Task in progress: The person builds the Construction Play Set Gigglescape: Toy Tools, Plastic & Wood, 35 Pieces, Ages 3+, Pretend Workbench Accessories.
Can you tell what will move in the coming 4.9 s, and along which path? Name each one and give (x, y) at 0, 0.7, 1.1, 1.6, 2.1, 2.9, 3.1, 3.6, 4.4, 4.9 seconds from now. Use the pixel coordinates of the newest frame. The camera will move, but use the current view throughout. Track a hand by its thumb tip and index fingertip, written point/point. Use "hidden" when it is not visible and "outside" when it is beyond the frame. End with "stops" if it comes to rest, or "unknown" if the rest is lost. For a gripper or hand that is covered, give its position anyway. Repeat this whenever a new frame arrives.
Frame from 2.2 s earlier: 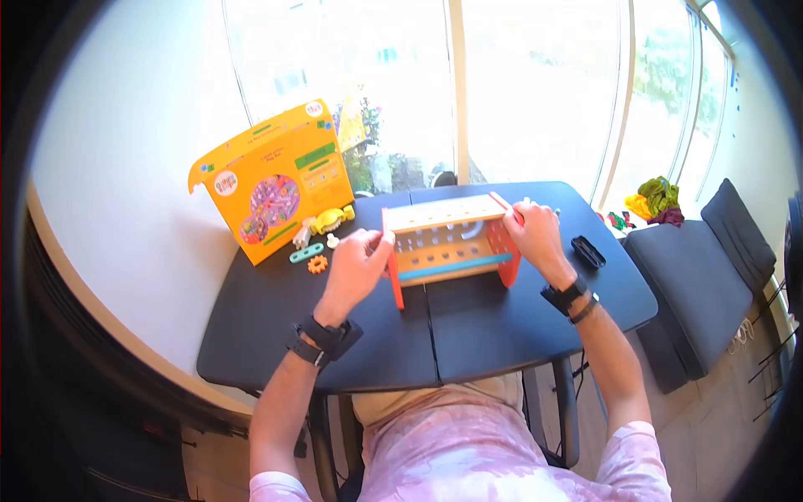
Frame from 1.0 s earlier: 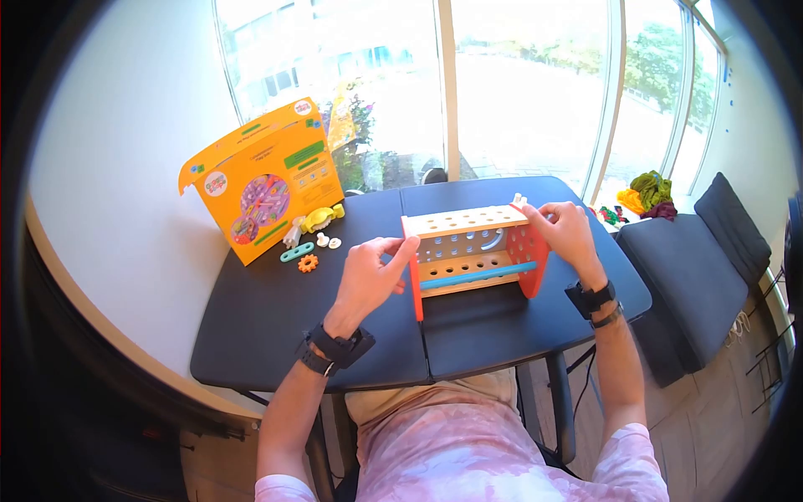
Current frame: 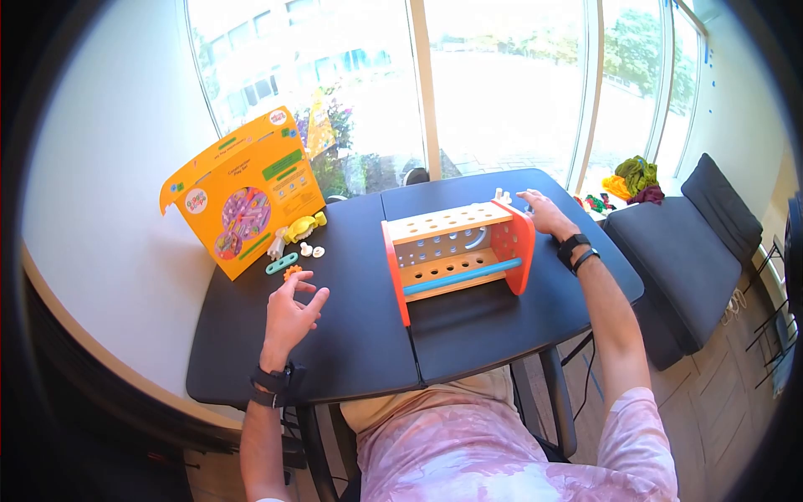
small black case: (567, 238) (567, 238) (567, 238) (567, 238) (574, 239) (599, 235) stops
left hand: (325, 293)/(311, 274) (317, 296)/(309, 288) (315, 302)/(311, 301) (320, 301)/(316, 300) (319, 303)/(316, 302) (316, 301)/(313, 301) (320, 302)/(317, 301) (325, 308)/(320, 305) (417, 296)/(383, 223) (422, 294)/(391, 240)
right hand: (526, 215)/(518, 195) (498, 243)/(488, 217) (503, 254)/(495, 223) (512, 251)/(507, 231) (526, 244)/(526, 230) (570, 222)/(574, 198) (523, 245)/(516, 228) (561, 242)/(563, 236) (548, 254)/(551, 236) (550, 240)/(548, 246)

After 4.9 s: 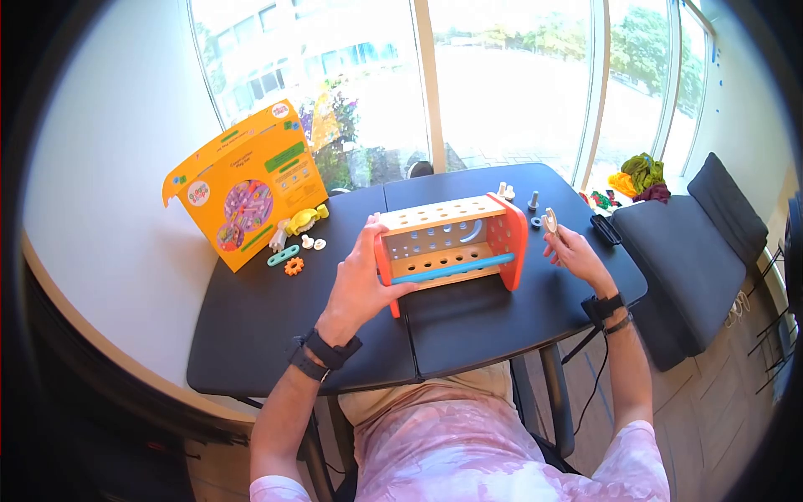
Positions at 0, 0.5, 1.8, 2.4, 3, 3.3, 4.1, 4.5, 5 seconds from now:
wooden toy wrench: (552, 232) (548, 205) hidden (532, 234) (535, 238) (532, 210) (551, 192) (444, 297) (413, 325)
white toy nut: (319, 245) (319, 245) (319, 245) (319, 245) (319, 245) (319, 245) (338, 273) (360, 310) (385, 329)
left hand: (414, 285)/(384, 232) (417, 285)/(385, 229) (363, 279)/(317, 228) (358, 281)/(329, 242) (363, 304)/(355, 303) (334, 292)/(324, 290) (341, 274)/(331, 271) (365, 317)/(363, 302) (384, 330)/(385, 315)
right hand: (548, 235)/(547, 240) (543, 210)/(550, 213) (497, 232)/(490, 224) (537, 239)/(536, 242) (534, 243)/(532, 243) (534, 225)/(532, 225) (550, 211)/(544, 201) (466, 310)/(460, 287) (442, 332)/(425, 311)

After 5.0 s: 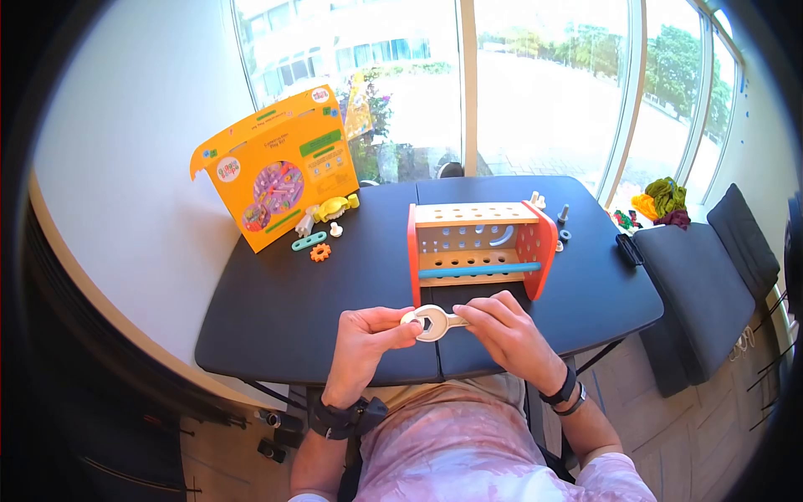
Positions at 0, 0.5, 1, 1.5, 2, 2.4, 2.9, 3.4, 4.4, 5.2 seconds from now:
wooden toy wrench: (445, 321) (451, 340) (443, 315) (442, 323) (451, 311) (442, 294) (454, 316) (458, 326) (435, 295) (431, 292)
white toy nut: (415, 324) (431, 342) (432, 296) (433, 292) (446, 283) (439, 267) (449, 291) (451, 299) hidden hidden
left hand: (416, 324)/(416, 309) (432, 347)/(434, 332) (426, 315)/(424, 288) (411, 293)/(411, 278) (408, 296)/(409, 270) (408, 298)/(413, 278) (408, 296)/(413, 278) (408, 296)/(413, 278) (413, 298)/(418, 285) (316, 241)/(315, 233)
right hand: (472, 331)/(460, 309) (472, 346)/(456, 326) (458, 341)/(445, 324) (457, 333)/(434, 329) (463, 316)/(443, 316) (452, 297)/(436, 298) (465, 319)/(448, 322) (470, 337)/(454, 333) (432, 294)/(428, 284) (430, 295)/(425, 291)

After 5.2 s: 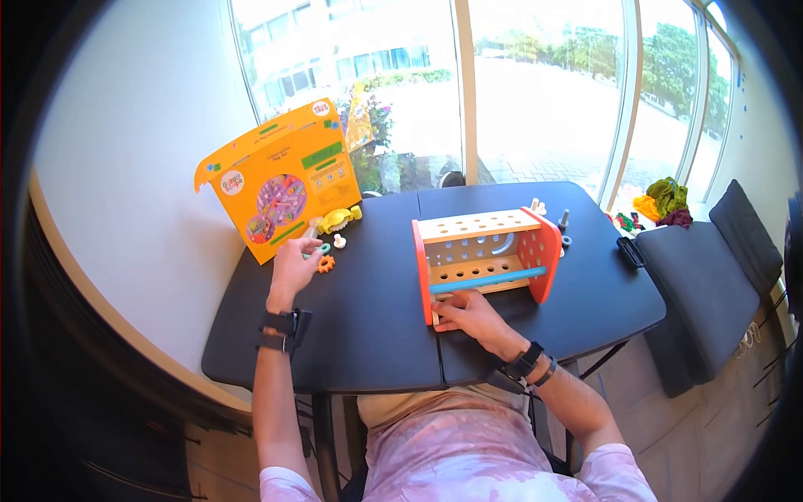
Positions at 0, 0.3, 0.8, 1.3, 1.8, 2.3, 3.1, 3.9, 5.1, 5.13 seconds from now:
white toy bolt: (340, 241) (340, 241) (357, 241) (397, 269) (408, 268) hidden hidden hidden hidden hidden
left hand: (320, 253)/(319, 245) (332, 247)/(329, 230) (360, 247)/(355, 236) (400, 277)/(402, 260) (411, 277)/(409, 263) (411, 264)/(415, 265) (411, 272)/(414, 266) (408, 267)/(412, 273) (404, 284)/(413, 261) (404, 284)/(413, 261)

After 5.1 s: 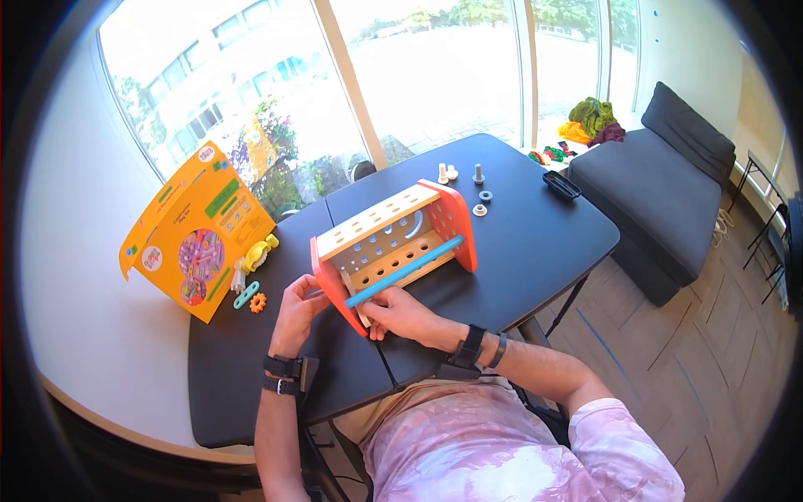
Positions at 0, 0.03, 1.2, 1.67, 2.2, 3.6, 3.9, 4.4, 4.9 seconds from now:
wooden toy toolbox with red ends: (394, 248) (394, 249) (391, 249) (388, 249) (384, 252) stops

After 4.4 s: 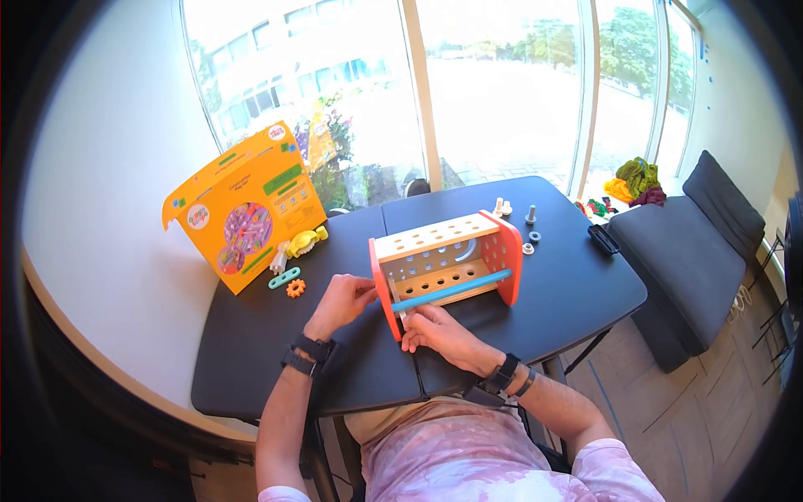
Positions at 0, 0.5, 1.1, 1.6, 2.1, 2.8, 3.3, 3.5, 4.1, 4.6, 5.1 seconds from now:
wooden toy toolbox with red ends: (445, 266) (450, 265) (450, 264) (444, 266) (428, 268) (415, 269) (415, 269) (415, 269) (415, 269) (402, 280) (397, 291)
wooden toy wrench: (400, 305) (401, 306) (418, 307) (433, 337) (469, 284) (549, 199) (544, 191) (523, 200) (389, 309) (398, 312) (393, 326)
left hand: (375, 292)/(378, 286) (372, 293)/(375, 286) (373, 292)/(375, 288) (370, 293)/(372, 288) (358, 294)/(360, 292) (334, 296)/(332, 287) (332, 285)/(331, 277) (380, 304)/(380, 290) (396, 329)/(394, 329) (396, 328)/(388, 323) (389, 341)/(383, 337)
right hand: (405, 319)/(401, 324) (410, 311)/(402, 311) (416, 321)/(410, 330) (449, 357)/(441, 364) (480, 311)/(469, 319) (541, 217)/(548, 217) (542, 204)/(541, 209) (526, 208)/(510, 226) (478, 245)/(474, 211) (471, 264)/(465, 230) (522, 235)/(512, 223)

